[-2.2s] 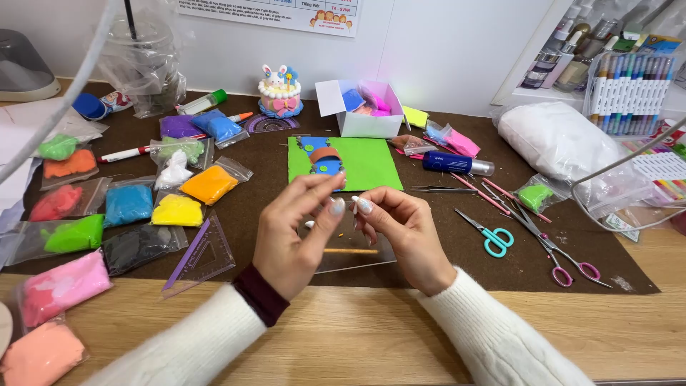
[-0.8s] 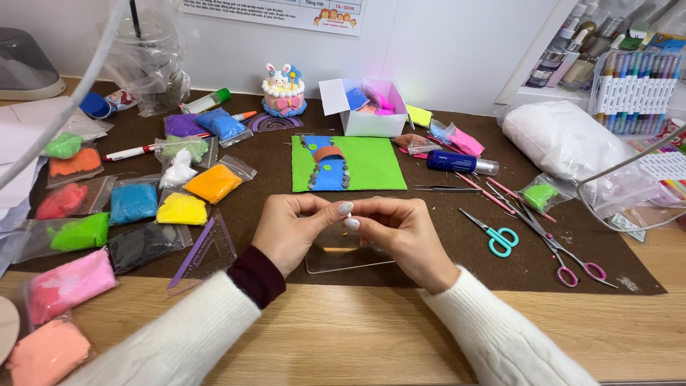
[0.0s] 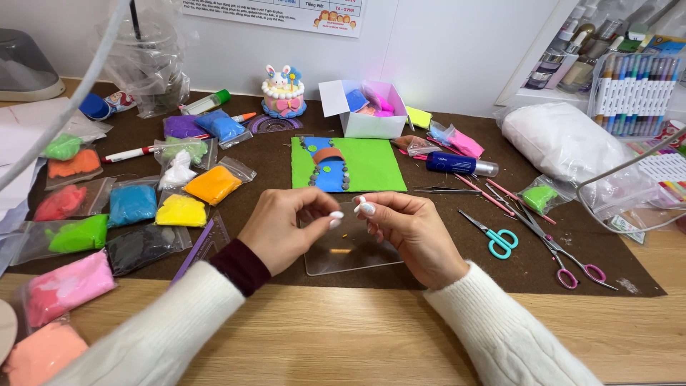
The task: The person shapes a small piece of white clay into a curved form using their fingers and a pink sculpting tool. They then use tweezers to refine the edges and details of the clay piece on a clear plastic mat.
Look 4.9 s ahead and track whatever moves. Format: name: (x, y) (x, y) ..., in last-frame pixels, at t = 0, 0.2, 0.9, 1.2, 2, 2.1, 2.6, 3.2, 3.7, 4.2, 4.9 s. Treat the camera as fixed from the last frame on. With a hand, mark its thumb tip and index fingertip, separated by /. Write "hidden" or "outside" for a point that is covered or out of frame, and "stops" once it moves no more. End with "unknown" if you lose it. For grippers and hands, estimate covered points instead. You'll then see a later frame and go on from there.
small oval white clay piece: (337, 214) (353, 211) (347, 208) (324, 222) hidden hidden hidden hidden (324, 221) (343, 206) (352, 200)
left hand: (332, 225)/(338, 213) (352, 221)/(357, 205) (347, 217)/(352, 200) (328, 230)/(332, 203) (346, 210)/(338, 218) (350, 210)/(340, 215) (349, 208)/(344, 213) (349, 209)/(342, 211) (318, 229)/(322, 211) (343, 215)/(347, 196) (348, 204)/(355, 191)
right hand: (363, 207)/(357, 201) (374, 198)/(363, 192) (379, 195)/(367, 191) (375, 197)/(363, 191) (360, 210)/(356, 199) (361, 209)/(356, 200) (361, 208)/(357, 198) (362, 210)/(357, 198) (366, 203)/(361, 193) stops

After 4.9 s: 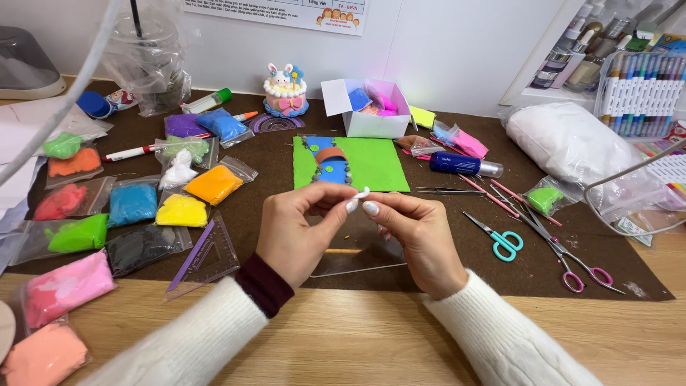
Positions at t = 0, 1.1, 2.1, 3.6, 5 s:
curved white clay piece: (361, 195) (356, 198) (359, 204) (337, 201) (344, 211)
pink sculpting tool: (488, 194) (488, 194) (488, 194) (486, 188) (382, 212)
left hand: (351, 205)/(358, 192) (372, 209)/(366, 205) (356, 204)/(354, 199) (336, 204)/(351, 197) (337, 202)/(355, 210)
right hand: (366, 205)/(363, 192) (368, 210)/(363, 197) (373, 203)/(360, 210) (499, 153)/(485, 159) (393, 211)/(378, 210)

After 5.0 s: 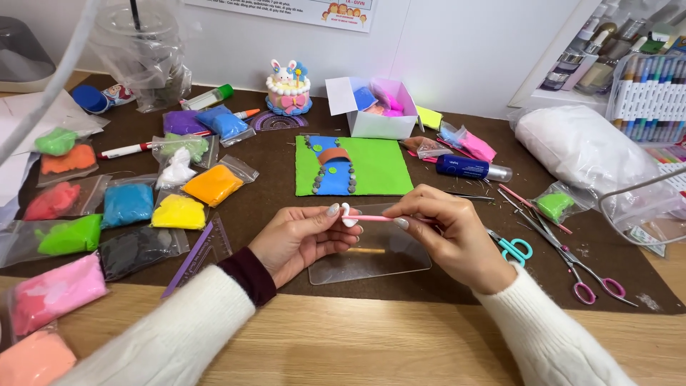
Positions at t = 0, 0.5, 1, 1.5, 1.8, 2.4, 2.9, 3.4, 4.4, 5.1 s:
curved white clay piece: (347, 216) (347, 217) (349, 218) (353, 217) (352, 215) (355, 217) (355, 219) (357, 219) (361, 233) (359, 233)
pink sculpting tool: (388, 219) (391, 219) (392, 218) (397, 214) (394, 213) (393, 218) (393, 220) (397, 214) (402, 224) (398, 227)
left hand: (340, 206)/(359, 215) (342, 210)/(355, 219) (344, 211)/(355, 217) (349, 213)/(360, 216) (355, 230)/(357, 217) (359, 234)/(359, 225) (361, 235)/(359, 223) (360, 236)/(360, 222) (366, 244)/(370, 221) (365, 243)/(369, 222)
right hand: (399, 218)/(383, 216) (399, 217)/(388, 216) (407, 218)/(390, 217) (408, 214)/(392, 214) (403, 213)/(393, 212) (401, 219)/(390, 217) (405, 219)/(392, 220) (408, 215)/(395, 213) (402, 224)/(393, 225) (401, 226)/(394, 229)

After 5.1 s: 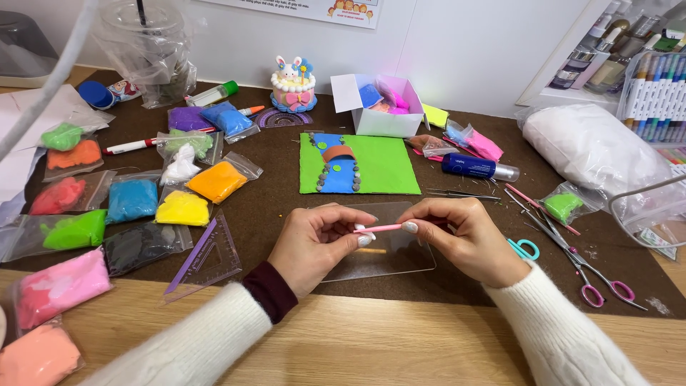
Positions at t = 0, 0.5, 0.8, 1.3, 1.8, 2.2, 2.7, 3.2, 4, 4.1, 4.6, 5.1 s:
curved white clay piece: (363, 231) (363, 230) (363, 230) (363, 231) (365, 232) (359, 204) (361, 202) (363, 205) (356, 205) (355, 209) (360, 218) (365, 227)
pink sculpting tool: (404, 225) (405, 226) (404, 226) (405, 226) (409, 218) (417, 206) (397, 218) (396, 218) (415, 207) (411, 211) (408, 215) (406, 218)
left hand: (369, 240)/(374, 219) (370, 240)/(374, 219) (367, 241)/(372, 220) (368, 242)/(373, 221) (370, 243)/(373, 221) (349, 206)/(360, 200) (355, 229)/(363, 200) (356, 235)/(365, 199) (357, 212)/(364, 208) (355, 206)/(367, 209) (358, 212)/(369, 213) (363, 218)/(375, 217)
right hand: (406, 224)/(399, 227) (410, 222)/(407, 227) (405, 228)/(405, 228) (407, 224)/(405, 228) (412, 217)/(410, 221) (420, 206)/(416, 214) (398, 219)/(396, 229) (396, 222)/(398, 223) (413, 212)/(413, 208) (409, 214)/(409, 209) (405, 214)/(398, 216) (402, 217)/(395, 219)

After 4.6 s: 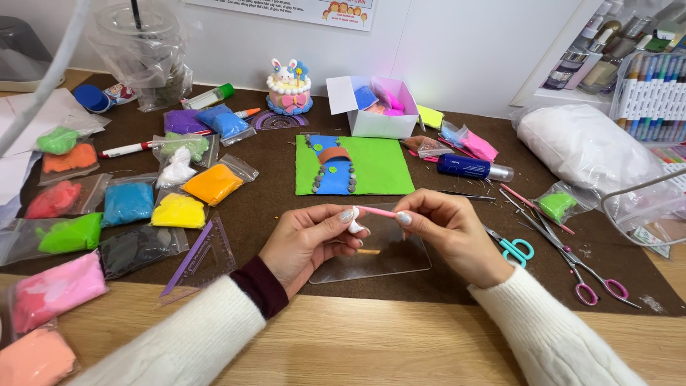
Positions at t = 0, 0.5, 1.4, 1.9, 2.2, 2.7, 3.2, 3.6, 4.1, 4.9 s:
curved white clay piece: (355, 220) (360, 228) (354, 214) (357, 212) (353, 210) (353, 210) (356, 213) (361, 214) (361, 214) (349, 207)
pink sculpting tool: (403, 216) (400, 219) (400, 220) (400, 219) (398, 222) (396, 223) (401, 221) (407, 219) (411, 220) (430, 202)
left hand: (353, 214)/(364, 214) (357, 220)/(370, 218) (351, 218)/(360, 210) (349, 220)/(358, 205) (350, 220)/(354, 204) (353, 222)/(353, 207) (355, 223)/(360, 208) (355, 225)/(365, 211) (356, 226)/(366, 212) (351, 217)/(349, 211)
right hand: (399, 215)/(393, 217) (396, 218)/(390, 220) (395, 220)/(393, 224) (401, 213)/(397, 230) (394, 223)/(392, 225) (393, 224)/(391, 232) (397, 218)/(392, 229) (399, 216)/(394, 223) (402, 217)/(397, 224) (429, 206)/(432, 205)

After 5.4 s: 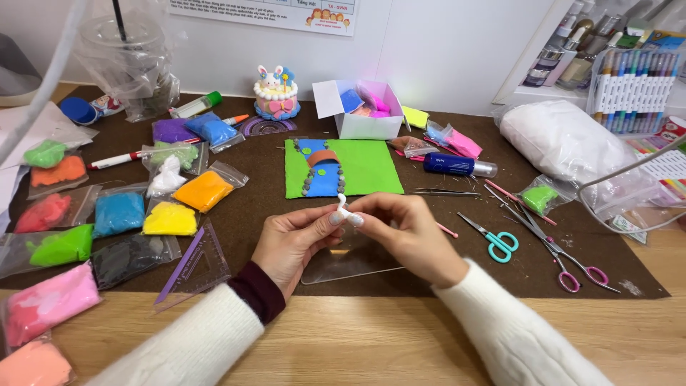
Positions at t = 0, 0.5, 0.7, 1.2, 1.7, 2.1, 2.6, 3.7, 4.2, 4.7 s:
left hand: (343, 216)/(343, 208) (337, 204)/(338, 195) (344, 214)/(345, 207) (345, 214)/(344, 198) (342, 213)/(344, 206) (345, 213)/(344, 203) (346, 214)/(347, 206) (342, 207)/(343, 194) (332, 208)/(336, 199) (335, 207)/(334, 213)
right hand: (347, 220)/(338, 212) (350, 217)/(346, 228) (349, 220)/(345, 231) (347, 227)/(348, 227) (348, 228)/(349, 230) (355, 219)/(352, 223) (355, 215)/(350, 219) (357, 214)/(354, 219) (354, 218)/(353, 223) (352, 221)/(350, 224)

